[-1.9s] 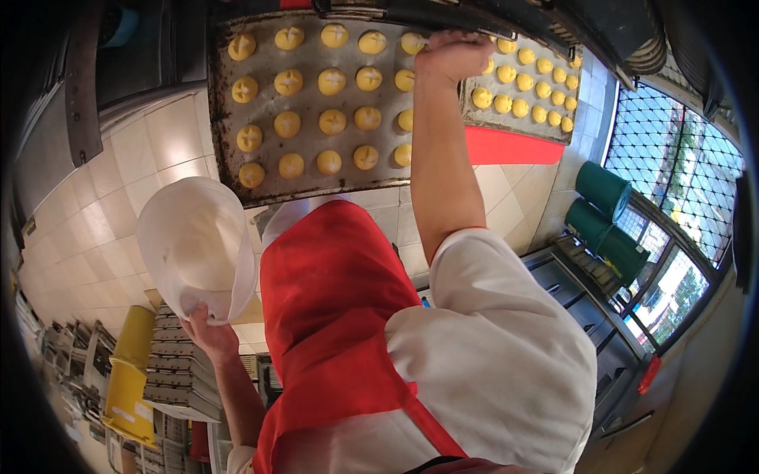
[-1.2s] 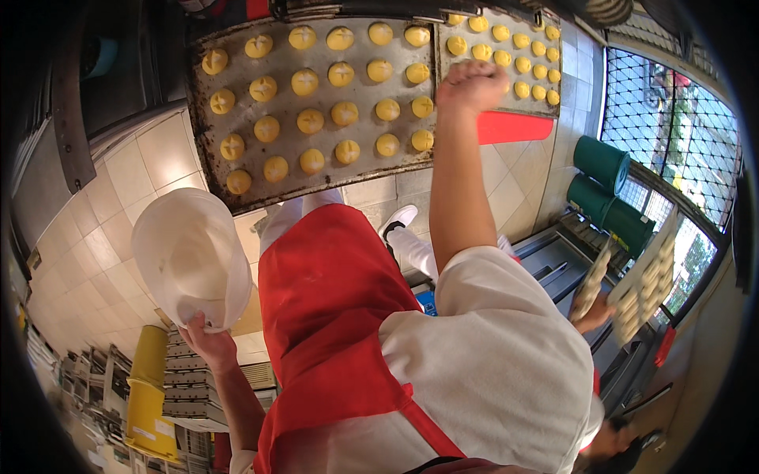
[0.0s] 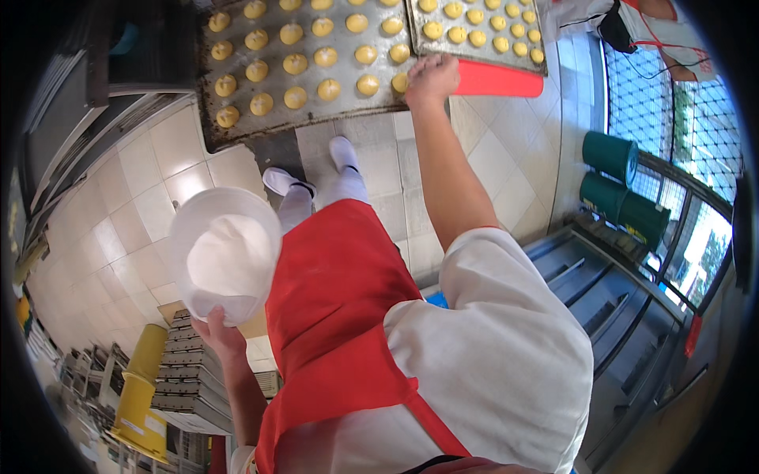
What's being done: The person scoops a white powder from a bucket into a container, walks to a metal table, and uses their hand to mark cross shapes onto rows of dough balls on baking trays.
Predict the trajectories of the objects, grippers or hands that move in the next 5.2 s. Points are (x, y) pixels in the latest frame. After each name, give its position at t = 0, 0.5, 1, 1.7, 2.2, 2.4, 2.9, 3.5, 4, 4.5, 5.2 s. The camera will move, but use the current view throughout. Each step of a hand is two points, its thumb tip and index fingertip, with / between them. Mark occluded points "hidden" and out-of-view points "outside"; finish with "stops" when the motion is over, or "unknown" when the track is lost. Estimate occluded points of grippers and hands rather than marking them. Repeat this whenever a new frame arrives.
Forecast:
translucent white plastic jug of white powder: (224, 256) (370, 225) (483, 185) (446, 174) (434, 179) (438, 169) (451, 156) (466, 158) (460, 183) (462, 193) (474, 183)
left hand: (214, 310)/(205, 293) (352, 276)/(337, 261) (462, 216)/(444, 202) (444, 224)/(422, 212) (435, 230)/(401, 226) (442, 222)/(415, 210) (461, 205)/(425, 199) (471, 207)/(442, 198) (466, 231)/(434, 226) (468, 239)/(436, 232) (484, 228)/(457, 224)
right hand: (449, 59)/(438, 69) (391, 251)/(363, 254) (482, 190)/(501, 195) outside outside outside outside outside outside (478, 1)/(483, 12) outside

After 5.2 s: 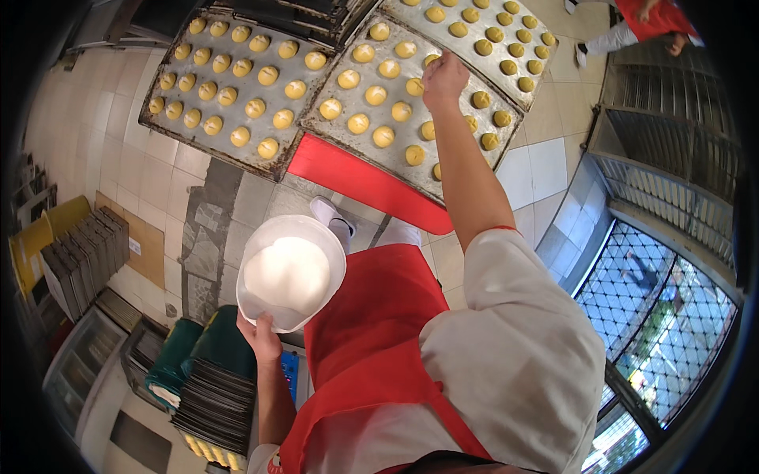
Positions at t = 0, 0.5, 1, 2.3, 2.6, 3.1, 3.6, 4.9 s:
translucent white plastic jug of white powder: (291, 274) (356, 283) (371, 294) (343, 298) (344, 296) (355, 289) (388, 284) (479, 322)
left hand: (263, 315)/(252, 295) (343, 332)/(325, 318) (361, 339)/(342, 328) (322, 342)/(305, 326) (323, 339)/(306, 323) (339, 335)/(321, 319) (395, 330)/(373, 324) (480, 359)/(465, 352)
right hand: (446, 50)/(445, 67) (477, 23)/(477, 37) (488, 59)/(489, 72) (480, 130)/(477, 144) (479, 116)/(477, 130) (516, 92)/(511, 104) (535, 79)/(534, 95) (459, 147)/(465, 162)

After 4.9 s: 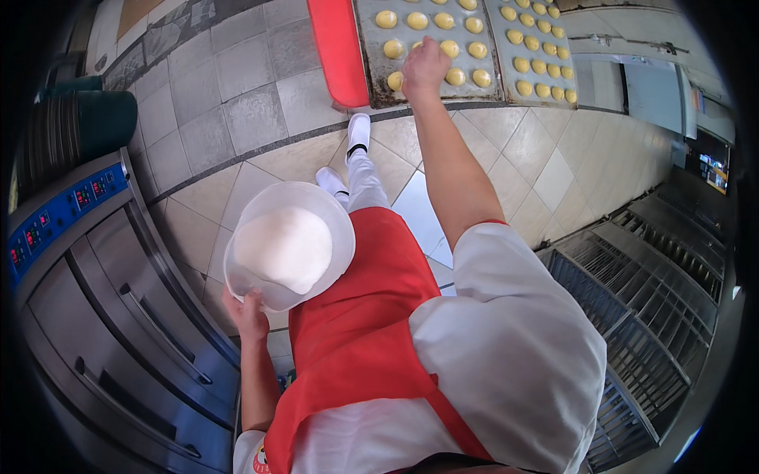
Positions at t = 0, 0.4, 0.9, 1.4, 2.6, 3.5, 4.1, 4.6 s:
translucent white plastic jug of white powder: (288, 245) (328, 200) (458, 133) (497, 129) (487, 184) (495, 172) (496, 166) (492, 171)
left hand: (253, 290)/(245, 269) (293, 232)/(291, 212) (416, 147)/(409, 124) (480, 160)/(469, 141) (495, 226)/(469, 222) (514, 205)/(481, 209) (515, 198)/(481, 199) (513, 211)/(479, 206)
right hand: (428, 37)/(421, 52) (342, 193)/(342, 182) (454, 135)/(452, 138) (572, 46)/(582, 63) (523, 5)/(527, 16) outside outside outside

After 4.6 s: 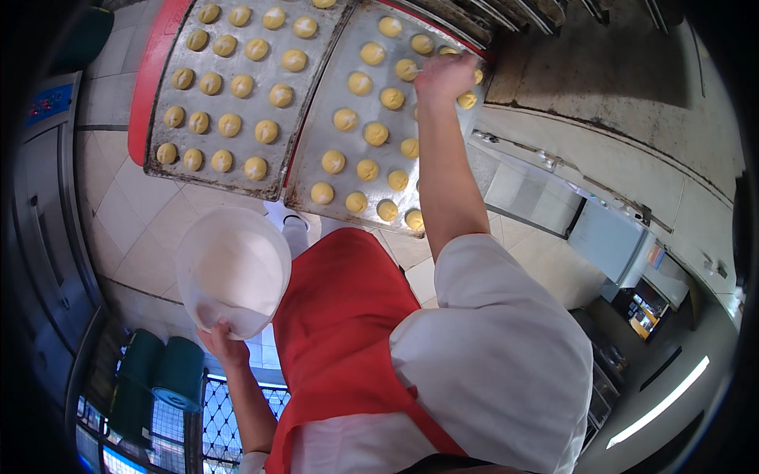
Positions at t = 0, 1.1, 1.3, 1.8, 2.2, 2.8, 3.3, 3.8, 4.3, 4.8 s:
translucent white plastic jug of white powder: (234, 273) (126, 329) (144, 320) (156, 308) (156, 300) (167, 294) (170, 299) (171, 297) (172, 280) (168, 285)
left hand: (219, 323)/(204, 298) (144, 360)/(146, 352) (158, 354)/(163, 348) (167, 345)/(173, 343) (168, 343)/(174, 336) (181, 338)/(187, 331) (187, 341)/(193, 334) (188, 339)/(191, 335) (185, 327)/(191, 316) (183, 331)/(187, 322)
right hand: (463, 54)/(457, 64) (418, 135)/(411, 151) (419, 159)/(411, 175) (431, 184)/(420, 198) (446, 154)/(436, 166) (476, 98)/(465, 106) (485, 58)/(478, 67) (525, 52)/(515, 60) (494, 67)/(489, 80) (491, 105)/(486, 118)

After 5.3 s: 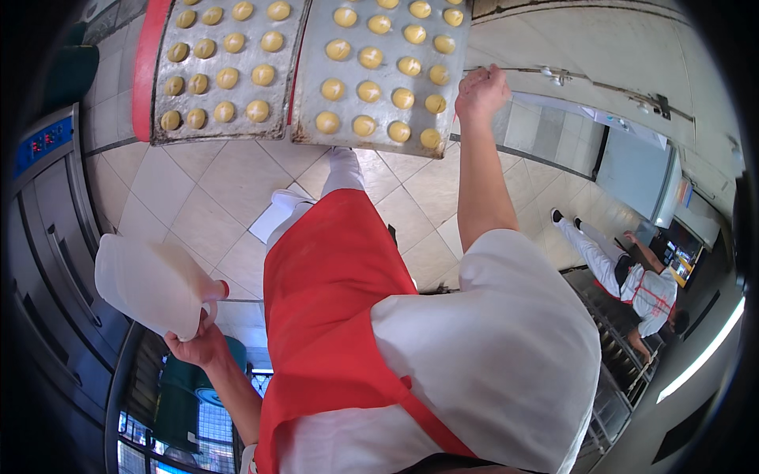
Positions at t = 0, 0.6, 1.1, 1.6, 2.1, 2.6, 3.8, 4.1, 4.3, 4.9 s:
translucent white plastic jug of white powder: (155, 286) (120, 305) (126, 207) (60, 142) hidden hidden hidden hidden hidden hidden
left hand: (173, 323)/(177, 316) (139, 338)/(145, 332) (119, 247)/(121, 235) (49, 173)/(53, 163) unknown
right hand: (491, 67)/(486, 79) (481, 112)/(471, 120) (106, 228)/(109, 221) (51, 167)/(50, 167) unknown

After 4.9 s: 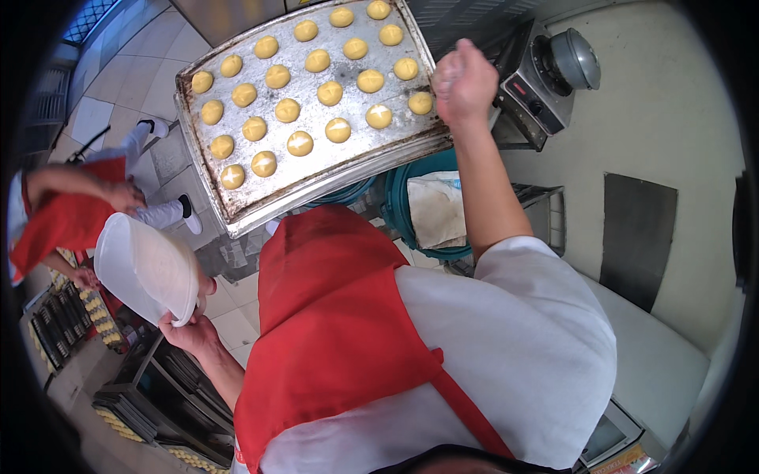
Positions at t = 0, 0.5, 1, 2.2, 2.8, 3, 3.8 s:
translucent white plastic jug of white powder: (149, 269) (158, 276) (166, 294) (147, 284) (146, 284) (143, 275) (149, 279)
left hand: (166, 310)/(167, 299) (178, 315)/(178, 305) (189, 332)/(189, 322) (164, 321)/(164, 307) (163, 320)/(163, 307) stops
right hand: (463, 43)/(461, 70) (427, 10)/(427, 30) (356, 11)/(358, 39) (195, 94)/(208, 116) (207, 18)/(215, 43) (226, 37)/(232, 57) (192, 22)/(202, 39)

